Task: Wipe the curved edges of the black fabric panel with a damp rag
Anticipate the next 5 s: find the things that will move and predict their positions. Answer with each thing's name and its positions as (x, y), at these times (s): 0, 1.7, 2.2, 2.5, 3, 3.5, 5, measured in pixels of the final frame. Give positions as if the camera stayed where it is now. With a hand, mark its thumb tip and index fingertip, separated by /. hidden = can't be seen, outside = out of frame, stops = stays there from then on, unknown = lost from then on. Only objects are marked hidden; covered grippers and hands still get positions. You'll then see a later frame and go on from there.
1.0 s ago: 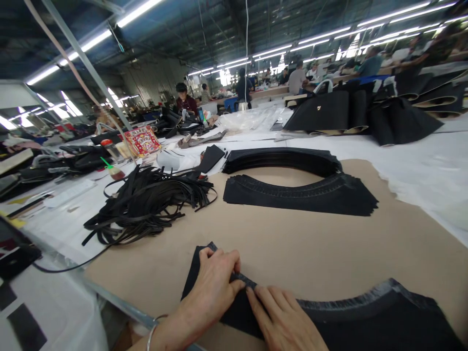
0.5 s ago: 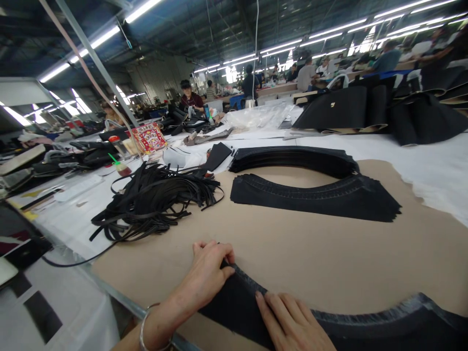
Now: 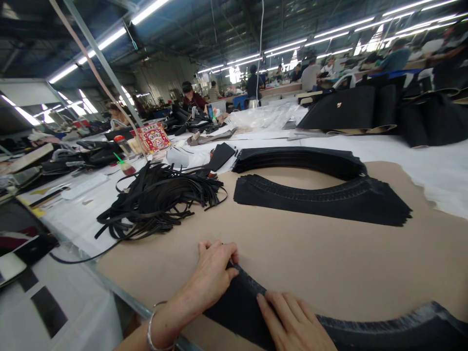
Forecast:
black curved fabric panel: (329, 339) (309, 321) (309, 324) (310, 326) (311, 326) (312, 329) (307, 335)
left hand: (234, 270)/(236, 265) (218, 258)/(227, 255) (215, 253)/(225, 250) (222, 263)/(235, 253) (223, 258)/(228, 263) (222, 258)/(228, 267) (210, 267)/(228, 270)

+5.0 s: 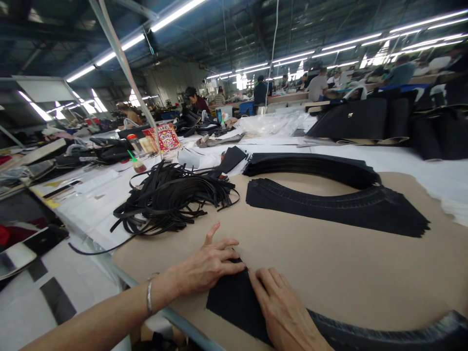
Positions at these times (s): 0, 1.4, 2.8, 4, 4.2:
black curved fabric panel: (333, 339) (326, 329) outside outside outside
left hand: (229, 266)/(246, 270) (222, 260)/(236, 255) (250, 285)/(268, 287) (258, 292)/(278, 302) (263, 297)/(280, 301)
right hand: (266, 297)/(248, 272) (257, 294)/(239, 259) (273, 298)/(264, 291) (294, 314)/(285, 317) (298, 317)/(287, 321)

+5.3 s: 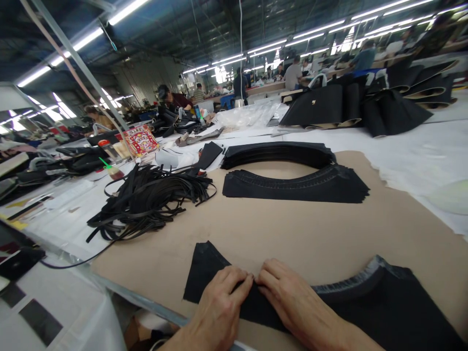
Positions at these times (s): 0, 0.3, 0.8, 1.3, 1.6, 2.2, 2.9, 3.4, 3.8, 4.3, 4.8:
black curved fabric panel: (294, 312) (297, 315) (296, 315) (301, 323) (292, 320) (300, 329) (298, 330) (298, 332) (305, 337) (312, 340) (314, 341)
left hand: (239, 293)/(261, 276) (240, 296)/(259, 282) (237, 294)/(261, 285) (260, 313)/(275, 293) (244, 296)/(265, 288) (262, 300)/(282, 297) (266, 318)/(283, 298) (263, 314)/(285, 302) (294, 313)/(310, 319) (294, 329)/(315, 313) (301, 326)/(319, 318)
right hand: (263, 284)/(256, 293) (270, 289)/(262, 297) (282, 293)/(281, 303) (287, 302)/(278, 309) (273, 293)/(267, 296) (287, 302)/(282, 301) (295, 306)/(292, 319) (312, 314)/(311, 322) (314, 316)/(318, 324) (333, 326)/(334, 330) (340, 327)/(332, 322)

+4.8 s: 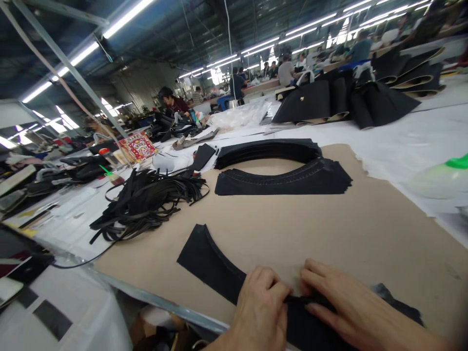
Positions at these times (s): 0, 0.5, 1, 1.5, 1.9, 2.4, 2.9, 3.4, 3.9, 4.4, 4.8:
black curved fabric panel: (289, 318) (298, 324) (298, 327) (294, 325) (292, 323) (290, 319) (290, 318) (288, 318) (285, 316) (277, 310) (274, 307)
left hand: (279, 306)/(294, 298) (283, 300)/(308, 308) (292, 309)/(311, 312) (291, 323)/(315, 304) (299, 312)/(319, 303) (313, 315)/(339, 327) (315, 326)/(337, 310) (318, 327)/(340, 308) (323, 328)/(342, 314) (329, 328)/(352, 311) (339, 330)/(362, 321)
right hand: (313, 305)/(306, 302) (335, 311)/(322, 305) (327, 307)/(327, 323) (341, 319)/(325, 312) (341, 323)/(342, 315) (356, 317)/(350, 319) (368, 322)/(349, 312) (372, 322)/(368, 336) (376, 326)/(375, 341) (382, 325)/(387, 342) (384, 330)/(389, 339)

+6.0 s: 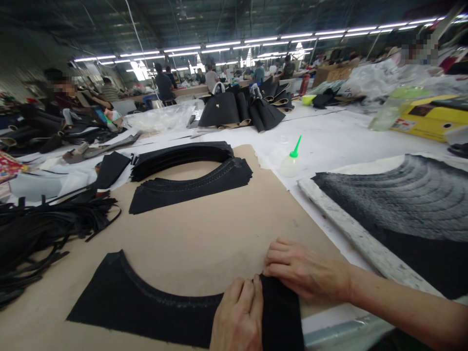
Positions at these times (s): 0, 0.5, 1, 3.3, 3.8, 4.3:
black curved fabric panel: (178, 320) (176, 315) (174, 312) (171, 316) (162, 317) (185, 323)
left hand: (247, 305)/(259, 276) (248, 300)/(263, 274) (247, 297)/(267, 271) (184, 307)/(180, 283) (160, 305)/(145, 271) (136, 292)/(151, 273)
right hand: (277, 275)/(269, 282) (282, 273)/(275, 278) (290, 279)/(271, 277) unknown

